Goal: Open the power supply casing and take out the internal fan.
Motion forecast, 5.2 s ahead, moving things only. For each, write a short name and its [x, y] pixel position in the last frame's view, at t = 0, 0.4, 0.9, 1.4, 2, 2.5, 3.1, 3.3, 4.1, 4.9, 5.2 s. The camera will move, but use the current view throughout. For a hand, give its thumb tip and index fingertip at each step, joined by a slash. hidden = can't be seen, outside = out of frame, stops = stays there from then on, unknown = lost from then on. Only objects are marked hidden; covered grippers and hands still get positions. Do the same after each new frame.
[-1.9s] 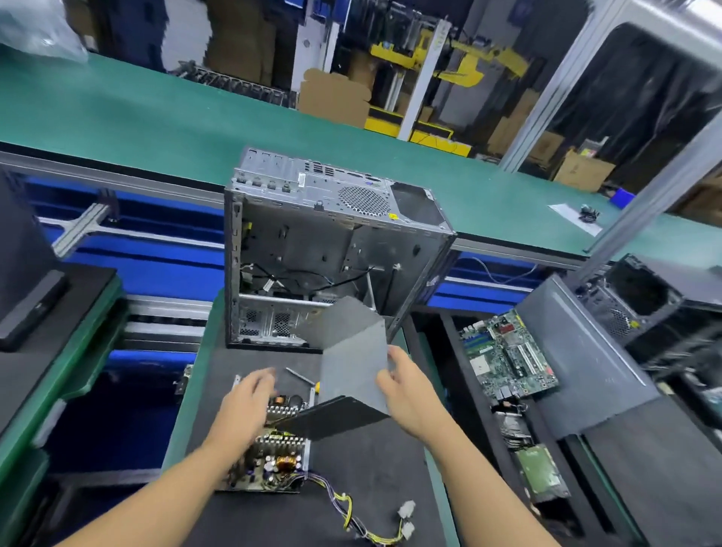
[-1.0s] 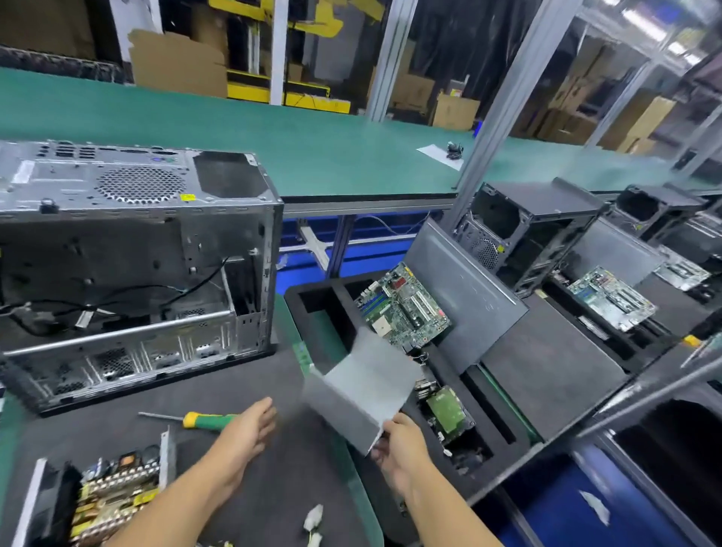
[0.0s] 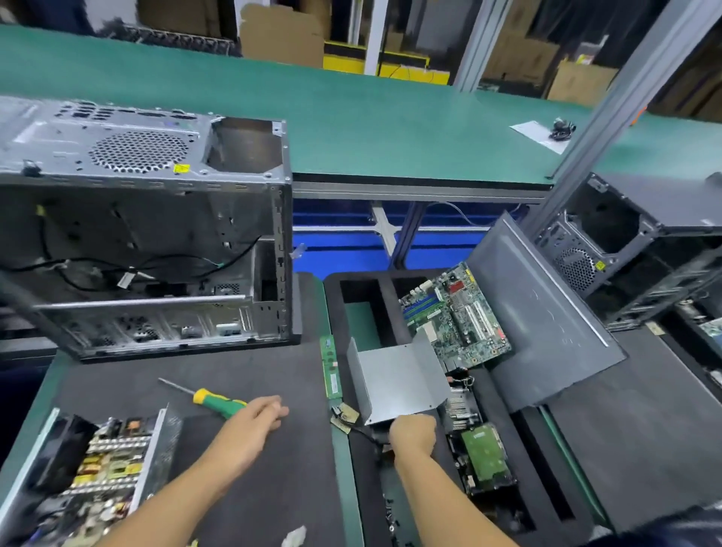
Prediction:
power supply base with circuit board and wires: [99, 479] [99, 479] [104, 485] [146, 468] [157, 482] stops
left hand: [274, 405]/[283, 400] [140, 419]/[171, 394] [32, 464]/[30, 408] [97, 492]/[80, 427] [112, 527]/[97, 505] [126, 469]/[122, 448] [121, 465]/[120, 457] [122, 465]/[122, 457] [119, 468]/[122, 459] [111, 475]/[116, 463] [114, 472]/[119, 461]
right hand: [404, 421]/[396, 420] [303, 413]/[286, 383] [113, 481]/[126, 418] [186, 444]/[158, 425] [175, 530]/[176, 515] outside/[174, 530] [189, 535]/[175, 531] [178, 537]/[174, 527] [173, 530]/[164, 533] [164, 521]/[159, 516] [183, 529]/[189, 527]

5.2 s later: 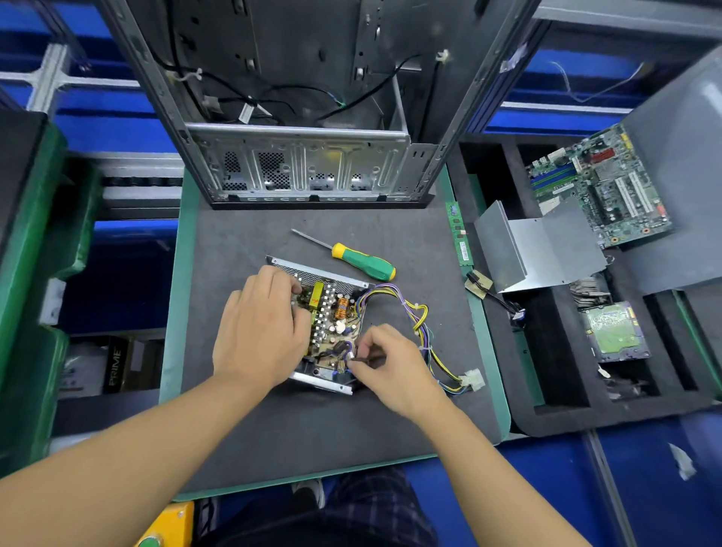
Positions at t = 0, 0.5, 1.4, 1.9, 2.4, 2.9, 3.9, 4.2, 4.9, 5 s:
black square cooling fan: hidden hidden [295, 359] [288, 342] [290, 317] [377, 306] [570, 233] [535, 241] [534, 253] [534, 253]
left hand: [290, 308]/[292, 299] [290, 308]/[292, 298] [305, 314]/[302, 326] [311, 342]/[303, 318] [301, 273]/[299, 281] [375, 238]/[367, 259] [480, 281]/[477, 261] [445, 276]/[437, 250] [366, 263]/[360, 234] [338, 274]/[323, 236]
right hand: [352, 362]/[363, 360] [373, 388]/[347, 378] [350, 329]/[344, 351] [349, 346]/[344, 359] [360, 328]/[380, 270] [349, 343]/[370, 264] [542, 246]/[583, 237] [509, 251]/[555, 223] [454, 224]/[445, 210] [430, 256]/[422, 250]

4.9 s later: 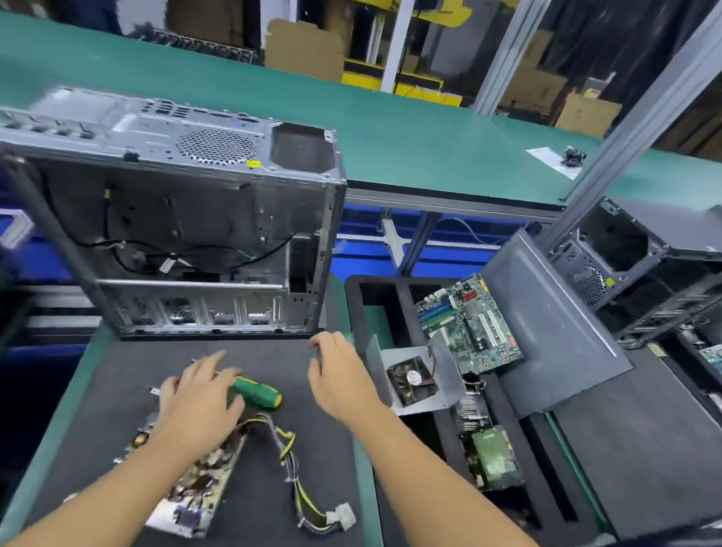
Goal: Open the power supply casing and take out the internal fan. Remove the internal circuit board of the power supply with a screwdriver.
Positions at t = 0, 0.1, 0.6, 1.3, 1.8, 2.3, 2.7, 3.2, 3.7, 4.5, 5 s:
power supply base with circuit board and wires: [190, 471] [190, 471] [187, 459] [176, 465] [169, 464] stops
green and yellow screwdriver: [238, 386] [238, 386] [238, 386] [238, 386] [236, 387] [229, 359] [209, 380] [191, 421] [176, 461] [171, 470] [171, 474]
left hand: [243, 392]/[245, 365] [213, 403]/[209, 367] [141, 529]/[193, 401] [148, 475]/[175, 414] [149, 464]/[176, 412] [185, 495]/[206, 481] [194, 503]/[227, 484] [192, 476]/[217, 448] [191, 488]/[206, 470] [205, 490]/[207, 473] [203, 492]/[205, 477]
right hand: [315, 357]/[312, 345] [300, 385]/[297, 379] [269, 452]/[290, 453] [274, 382]/[273, 371] [258, 404]/[272, 390] [237, 338]/[250, 334] [230, 344]/[244, 341] [210, 381]/[221, 371] [185, 441]/[194, 424] [181, 461]/[195, 438] [181, 464]/[195, 440]

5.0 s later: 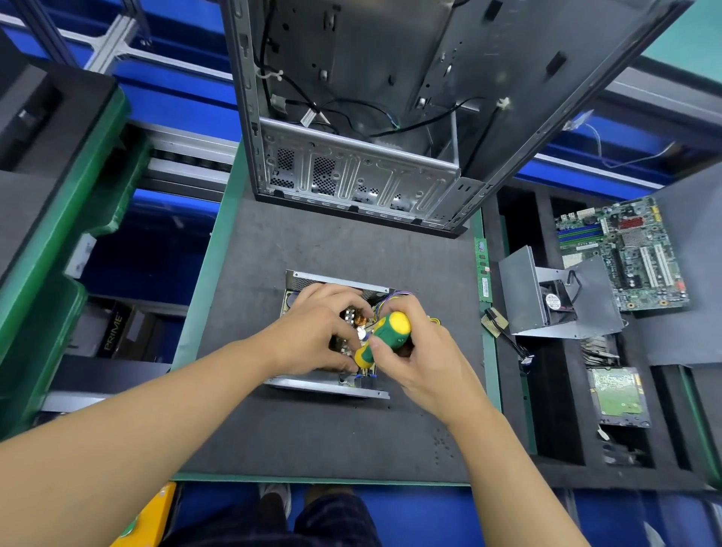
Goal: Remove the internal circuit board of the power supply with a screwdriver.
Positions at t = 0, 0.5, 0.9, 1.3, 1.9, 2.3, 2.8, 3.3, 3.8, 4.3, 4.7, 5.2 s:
green and yellow screwdriver: [369, 352] [367, 360] [363, 366] [365, 368] [360, 373] [364, 373] [358, 372] [352, 375] [352, 375] [353, 374] [352, 373] [361, 373]
left hand: [363, 368]/[361, 354] [363, 373]/[368, 361] [358, 374]/[360, 364] [350, 351]/[363, 341] [362, 376]/[360, 374] [362, 373]/[363, 372] [320, 316]/[333, 273] [319, 322]/[337, 265] stops
right hand: [369, 343]/[380, 322] [353, 350]/[390, 332] [354, 357]/[379, 338] [360, 361]/[365, 337] [357, 366]/[376, 347] [356, 352]/[383, 342] [393, 377]/[358, 362] [353, 368]/[357, 348] [358, 344]/[369, 341] [358, 342]/[377, 340] [349, 346]/[363, 350] [374, 341]/[388, 344]

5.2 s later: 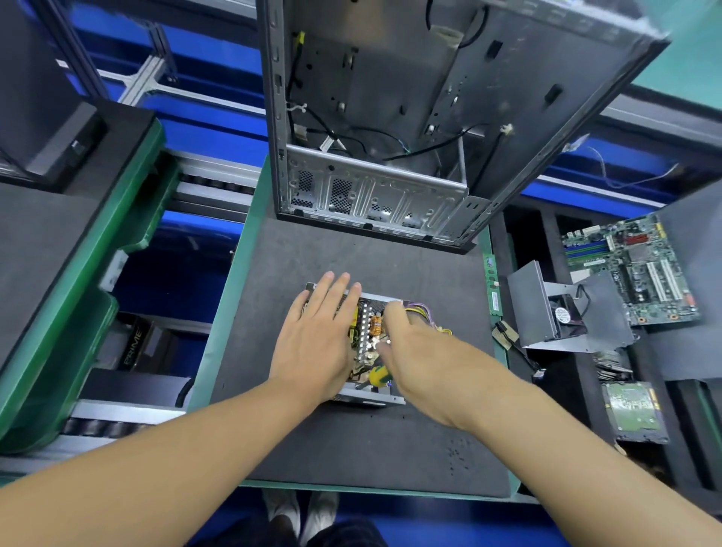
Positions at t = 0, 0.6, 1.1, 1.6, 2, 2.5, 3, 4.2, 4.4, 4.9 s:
left hand: [339, 334]/[354, 279] [340, 338]/[357, 294] stops
right hand: [391, 345]/[404, 348] [384, 347]/[373, 314] [392, 359]/[370, 333] [383, 369]/[371, 344] [374, 343]/[379, 330] [370, 349]/[392, 340] [375, 346]/[393, 336] [386, 380]/[365, 335] [362, 358]/[383, 314] [380, 349]/[400, 341]

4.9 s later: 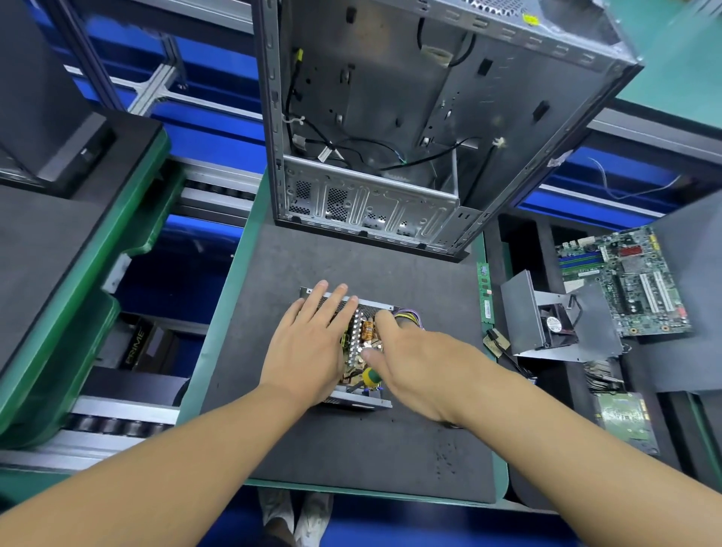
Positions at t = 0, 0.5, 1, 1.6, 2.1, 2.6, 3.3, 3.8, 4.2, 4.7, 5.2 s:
right hand: [366, 353]/[386, 345] [360, 356]/[382, 346] [355, 357]/[376, 349] [373, 359]/[370, 348] [376, 353]/[374, 344] [378, 363]/[367, 346] [377, 368]/[368, 348] [379, 362]/[366, 342] [384, 365]/[365, 345] [389, 361]/[365, 348] [378, 353]/[356, 327]

